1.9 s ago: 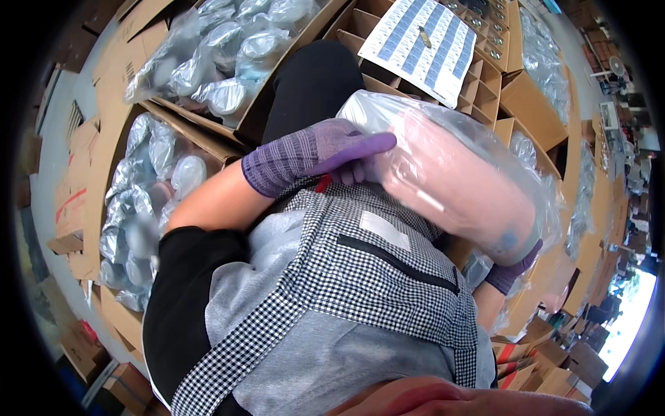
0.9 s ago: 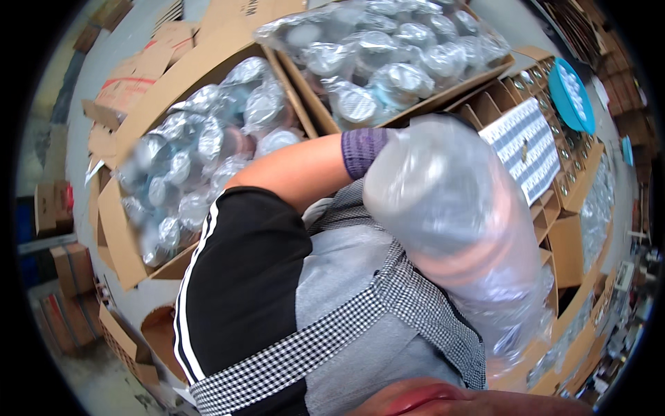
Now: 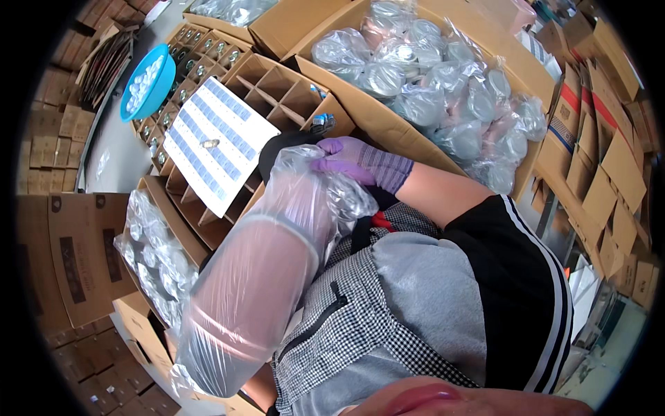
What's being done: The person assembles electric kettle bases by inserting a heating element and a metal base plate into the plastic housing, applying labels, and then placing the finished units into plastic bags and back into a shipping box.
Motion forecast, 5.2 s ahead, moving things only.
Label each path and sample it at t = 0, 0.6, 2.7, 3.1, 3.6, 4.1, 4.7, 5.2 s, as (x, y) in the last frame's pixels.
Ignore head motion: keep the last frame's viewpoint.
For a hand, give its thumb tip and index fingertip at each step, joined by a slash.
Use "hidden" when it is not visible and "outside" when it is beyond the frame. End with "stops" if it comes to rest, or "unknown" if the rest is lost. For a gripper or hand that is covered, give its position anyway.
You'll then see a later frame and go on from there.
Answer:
pink flask in a plastic bag: (257, 281) (252, 266) (239, 406) (254, 397) (245, 377) (200, 335) (207, 327) (199, 316)
beige-gray flask housing: hidden hidden (192, 309) (206, 292) (152, 295) (146, 160) (175, 150) (167, 134)
clear plastic bag: hidden hidden (193, 308) (207, 292) (148, 294) (147, 170) (171, 160) (160, 148)
left hand: (233, 311)/(229, 304) (231, 313)/(228, 308) (245, 364)/(240, 362) (254, 366)/(251, 366) (251, 363)/(246, 364) (228, 331)/(223, 334) (237, 313)/(224, 309) (230, 314)/(229, 311)
right hand: (311, 167)/(315, 166) (320, 135)/(313, 135) (167, 282)/(167, 280) (213, 272)/(209, 268) (144, 252)/(146, 263) (171, 121)/(172, 128) (201, 108)/(197, 121) (207, 122)/(198, 118)

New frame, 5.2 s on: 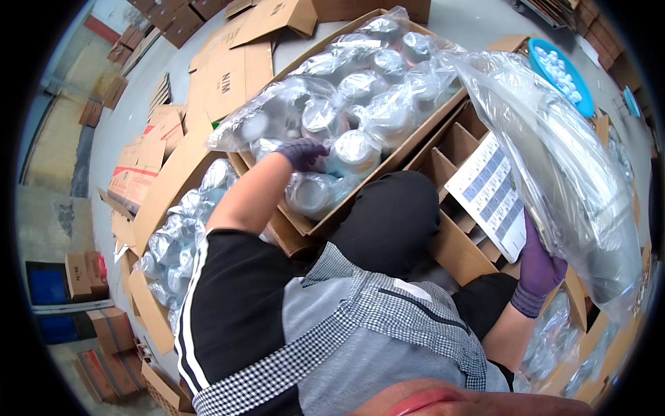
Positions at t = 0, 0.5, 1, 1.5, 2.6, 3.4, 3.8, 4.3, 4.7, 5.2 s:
pink flask in a plastic bag: (322, 121) (310, 133) hidden hidden hidden hidden hidden hidden hidden hidden
beige-gray flask housing: (561, 177) (458, 226) (498, 307) (481, 292) (508, 347) (529, 320) stops
clear plastic bag: (556, 172) (460, 198) (520, 287) (432, 296) (433, 335) stops
round gray base cap: hidden (469, 63) (562, 224) (529, 215) (499, 275) (553, 170) (561, 191) (556, 182) (564, 183) (561, 242)
blue and white label sheet: (488, 196) (488, 196) (488, 196) (488, 196) (488, 196) (488, 196) (488, 196) (488, 196) (488, 196) (522, 189)
left hand: (322, 160)/(323, 156) (426, 45)/(473, 59) (542, 266)/(550, 201) (570, 205)/(575, 216) (520, 332)/(530, 288) (568, 184)/(561, 182) (557, 237)/(582, 179) (574, 190)/(580, 194) (546, 231)/(589, 210) (532, 150)/(528, 120)
right hand: (560, 243)/(558, 206) (485, 257)/(495, 224) (581, 295)/(603, 250) (479, 305)/(499, 285) (547, 342)/(577, 249) (556, 205)/(582, 176) (584, 199)/(562, 185) (553, 210)/(595, 192) (581, 197)/(576, 172) (545, 194)/(554, 200)

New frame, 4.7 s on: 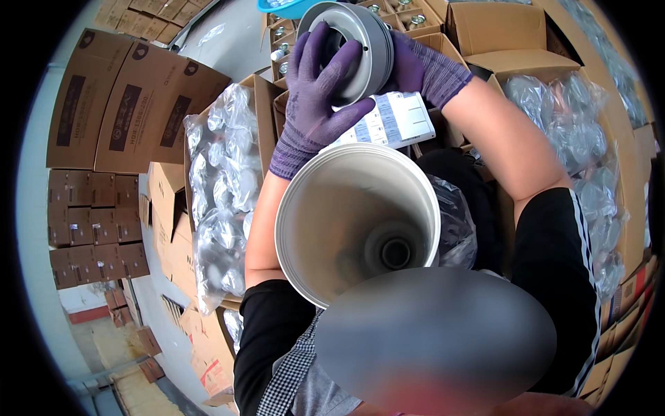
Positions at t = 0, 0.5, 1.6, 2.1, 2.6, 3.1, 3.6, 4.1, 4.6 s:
beige-gray flask housing: (359, 227) (359, 227) (359, 227) (359, 227) (374, 245) (367, 235) (361, 243) stops
round gray base cap: (348, 52) (433, 69) (433, 69) (433, 69) (433, 69) (433, 69) (434, 71) (365, 43) (286, 118)
silvery glass flask liner: hidden hidden (341, 118) (349, 69) (335, 168) (347, 182) (376, 198) (341, 207) (341, 207)
blue and white label sheet: (387, 120) (361, 92) (365, 88) stops
round sticker: hidden hidden hidden hidden hidden (391, 251) (386, 258) (381, 265) (376, 272)
left hand: (371, 104)/(353, 39) (300, 83)/(282, 70) (342, 117)/(334, 102) (290, 152)/(240, 93) (366, 262)/(254, 105) (308, 211)/(352, 120) (386, 239)/(367, 143) (292, 158)/(253, 79) (217, 156)/(191, 121)
right hand: (354, 40)/(333, 36) (394, 60)/(411, 49) (440, 50)/(438, 36) outside (379, 208)/(381, 117) (402, 205)/(416, 180) (431, 72)/(428, 54) (369, 12)/outside (372, 7)/(322, 38)

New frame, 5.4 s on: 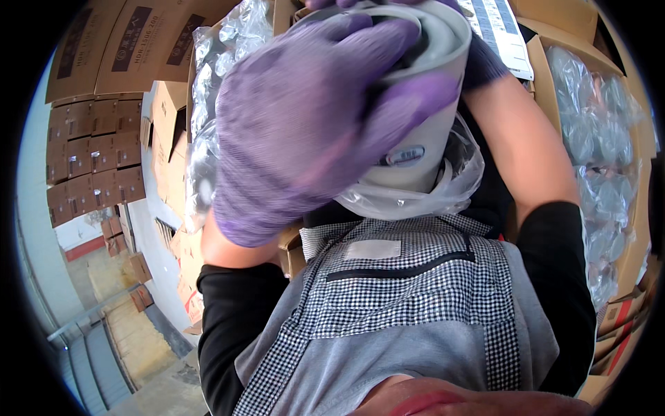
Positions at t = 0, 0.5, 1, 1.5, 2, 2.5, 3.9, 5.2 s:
beige-gray flask housing: (410, 146) (372, 110) (384, 114) (369, 118) (364, 138) (385, 125) (408, 163) (369, 195)
clear plastic bag: (421, 194) (421, 194) (421, 194) (421, 194) (421, 194) (421, 194) (375, 183) (347, 232)
round gray base cap: (410, 42) (356, 44) (369, 15) (328, 27) (304, 48) (354, 13) (436, 99) (336, 78)
round sticker: (407, 155) (384, 115) (410, 107) (387, 116) (381, 149) (396, 133) hidden hidden
left hand: (436, 101)/(403, 35) (256, 24)/outside (319, 6)/outside (255, 26)/(300, 21) (250, 18)/(295, 1) (287, 78)/outside (353, 48)/(364, 11) (277, 151)/(304, 62)
right hand: outside outside outside outside/(368, 4) (371, 58)/(322, 27) outside (487, 95)/(448, 59) (446, 10)/(458, 4)

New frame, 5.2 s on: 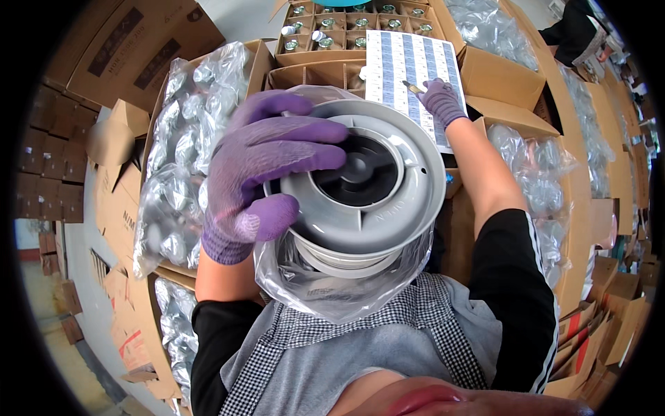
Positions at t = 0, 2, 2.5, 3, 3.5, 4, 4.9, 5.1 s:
beige-gray flask housing: (348, 260) (352, 231) (354, 230) (352, 227) (358, 237) (354, 235) (356, 225) (377, 225)
clear plastic bag: (341, 289) (339, 276) (384, 227) (344, 269) (365, 296) (357, 295) (360, 281) (380, 286)
round gray base cap: (356, 175) (352, 148) (348, 145) (351, 132) (365, 144) (366, 144) (341, 131) (385, 135)
small metal blade: (414, 88) (400, 213) (407, 215) (414, 216) (420, 218) (407, 253) hidden hidden
left hand: (308, 226)/(332, 154) (303, 172)/(321, 126) (310, 172)/(320, 126) (313, 157)/(321, 121) (336, 169)/(337, 130) (328, 171)/(335, 133) (290, 161)/(303, 120) (334, 157)/(349, 121)
right hand: (414, 91)/(425, 85) (393, 223)/(401, 214) (521, 224)/(500, 219) (446, 334)/(413, 292) (403, 220)/(411, 208) (371, 256)/(382, 236) (429, 184)/(430, 188) (452, 169)/(454, 174)

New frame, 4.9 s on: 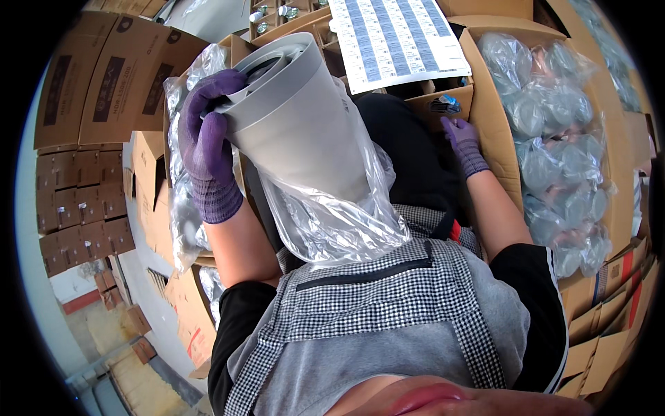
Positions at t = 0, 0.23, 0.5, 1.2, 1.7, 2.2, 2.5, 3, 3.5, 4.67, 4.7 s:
beige-gray flask housing: (314, 158) (323, 151) (319, 172) (341, 141) (283, 164) (292, 177) (289, 168) (287, 171) (289, 171) (311, 132) (312, 132)
clear plastic bag: (338, 218) (350, 219) (353, 220) (345, 176) (299, 196) (327, 182) (322, 195) (306, 208) (307, 204) (332, 173) (334, 174)
round gray base cap: (265, 78) (291, 62) (275, 80) (326, 53) (251, 85) (264, 97) (251, 94) (265, 83) (266, 83) (267, 68) (268, 68)
small metal blade: hidden hidden hidden hidden hidden (388, 153) (376, 141) (353, 119) (348, 92) hidden hidden
blue and white barcode sticker: hidden hidden hidden (308, 119) (283, 133) (300, 143) (290, 131) (312, 120) (315, 125) (454, 103) (455, 104)
left hand: (218, 117)/(236, 84) (247, 99)/(260, 67) (269, 89)/(257, 74) (295, 97)/(297, 56) (263, 108)/(247, 93) (300, 131)/(261, 100) (280, 120)/(248, 94) (266, 92)/(254, 93) (266, 93)/(256, 92) (229, 101)/(243, 70) (222, 101)/(239, 64)
right hand: (441, 116)/(445, 121) (458, 94)/(463, 99) (302, 85)/(297, 61) outside (343, 209)/(349, 190) (379, 144)/(362, 121) (389, 188)/(379, 165) (327, 129)/(330, 111) (318, 127)/(332, 120) (457, 108)/(456, 116) (458, 113)/(456, 120)

